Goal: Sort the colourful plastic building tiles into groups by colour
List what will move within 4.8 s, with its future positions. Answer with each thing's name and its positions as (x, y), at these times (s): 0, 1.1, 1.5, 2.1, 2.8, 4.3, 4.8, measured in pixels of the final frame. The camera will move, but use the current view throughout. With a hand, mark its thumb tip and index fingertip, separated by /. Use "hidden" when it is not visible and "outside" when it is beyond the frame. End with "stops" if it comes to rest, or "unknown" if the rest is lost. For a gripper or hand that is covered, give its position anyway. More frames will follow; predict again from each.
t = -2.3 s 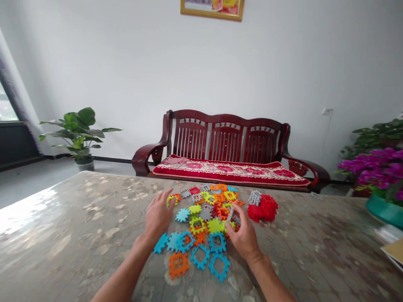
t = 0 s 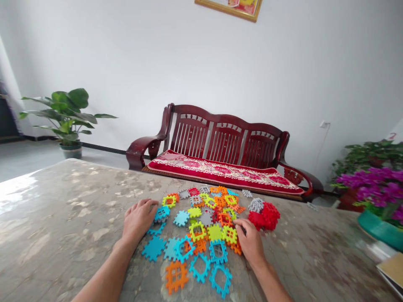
grey lattice tile: (247, 194) (242, 187) (258, 201) (258, 246) (257, 193) (257, 203) (257, 203)
right hand: (238, 226)/(233, 224) (243, 191)/(243, 190) (256, 205)/(257, 199) (261, 253)/(253, 238) (257, 197)/(258, 193) (242, 225)/(241, 213) (220, 284)/(219, 242)

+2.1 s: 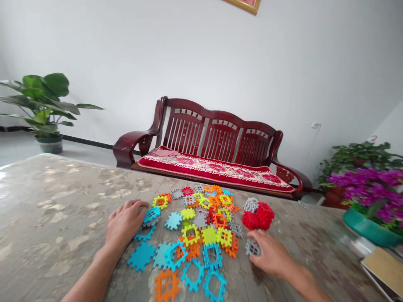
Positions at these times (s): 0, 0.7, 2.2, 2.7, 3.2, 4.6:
grey lattice tile: (253, 247) (252, 193) (253, 204) stops
orange window tile: (167, 285) (167, 285) (167, 285) (167, 285) (157, 266) (150, 258)
blue arch frame tile: (215, 285) (215, 285) (215, 285) (215, 285) hidden (183, 260)
light blue arch frame tile: (193, 273) (193, 273) (193, 273) (193, 273) (171, 252) (172, 245)
blue square frame tile: (212, 256) (212, 256) (212, 256) (212, 256) (203, 246) (195, 244)
solid lime green tile: (210, 236) (210, 236) (210, 236) (210, 236) (207, 232) (203, 229)
right hand: (256, 255)/(247, 239) (252, 197)/(253, 192) (237, 227)/(236, 213) (213, 292)/(214, 246) (155, 283)/(164, 240) (209, 212)/(206, 200)

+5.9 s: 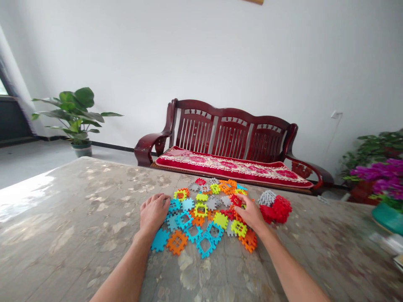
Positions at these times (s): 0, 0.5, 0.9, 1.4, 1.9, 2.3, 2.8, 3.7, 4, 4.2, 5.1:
red frame tile: (237, 200) (248, 218) (247, 219) (248, 219) (248, 218) (249, 214) (243, 222) (254, 213) (266, 210) (274, 209) (267, 212)
right hand: (237, 207)/(235, 196) (256, 226)/(245, 212) (252, 217)/(251, 210) (247, 221)/(245, 212) (245, 220)/(244, 211) (248, 217)/(248, 209) (246, 227)/(240, 216) (251, 213)/(251, 206) (264, 209)/(265, 203) (270, 208)/(273, 202) (266, 212)/(266, 209)

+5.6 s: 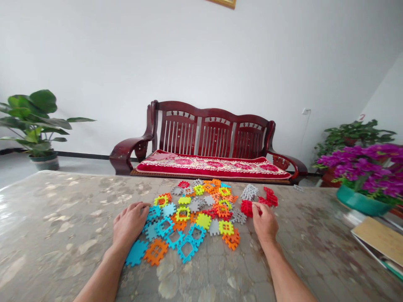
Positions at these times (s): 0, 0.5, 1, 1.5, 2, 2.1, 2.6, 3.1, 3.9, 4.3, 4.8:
red frame tile: (262, 201) (264, 203) (264, 203) (263, 202) (264, 201) (265, 201) (265, 205) (278, 207) (277, 209) (270, 203) (262, 202)
right hand: (255, 206)/(253, 204) (276, 209)/(274, 207) (270, 212)/(268, 200) (267, 209)/(264, 199) (272, 206)/(268, 198) (274, 207)/(267, 199) (270, 212)/(266, 203) (279, 210)/(277, 206) (277, 212)/(276, 207) (269, 204)/(266, 201) (266, 208)/(260, 205)

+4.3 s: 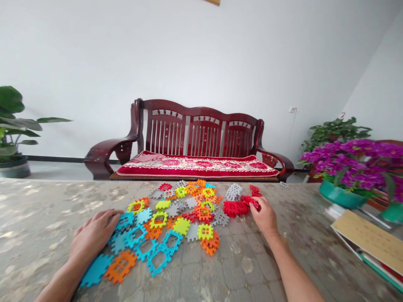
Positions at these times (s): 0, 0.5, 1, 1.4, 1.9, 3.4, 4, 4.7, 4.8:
red frame tile: (253, 202) (245, 202) (242, 206) stops
right hand: (252, 203)/(250, 200) (250, 208)/(244, 205) (251, 213)/(241, 204) (248, 214)/(243, 203) (251, 213)/(245, 202) (244, 211)/(244, 203) (243, 209)/(242, 201) (253, 208)/(250, 200) (253, 209)/(249, 200)

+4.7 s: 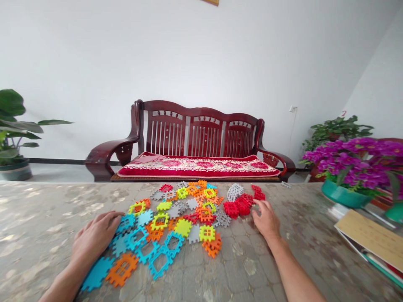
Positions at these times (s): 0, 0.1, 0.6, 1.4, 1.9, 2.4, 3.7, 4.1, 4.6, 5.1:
red frame tile: (244, 205) (244, 205) (244, 205) (244, 205) (244, 205) (244, 205) (261, 212) (260, 212) (259, 209) (244, 214)
right hand: (255, 209)/(252, 200) (254, 209)/(251, 200) (257, 202)/(254, 199) (251, 207)/(245, 204) (259, 206)/(254, 198) (255, 207)/(245, 194) (266, 220)/(258, 207) (260, 218)/(260, 208) (266, 204)/(264, 203) (256, 209)/(254, 205)

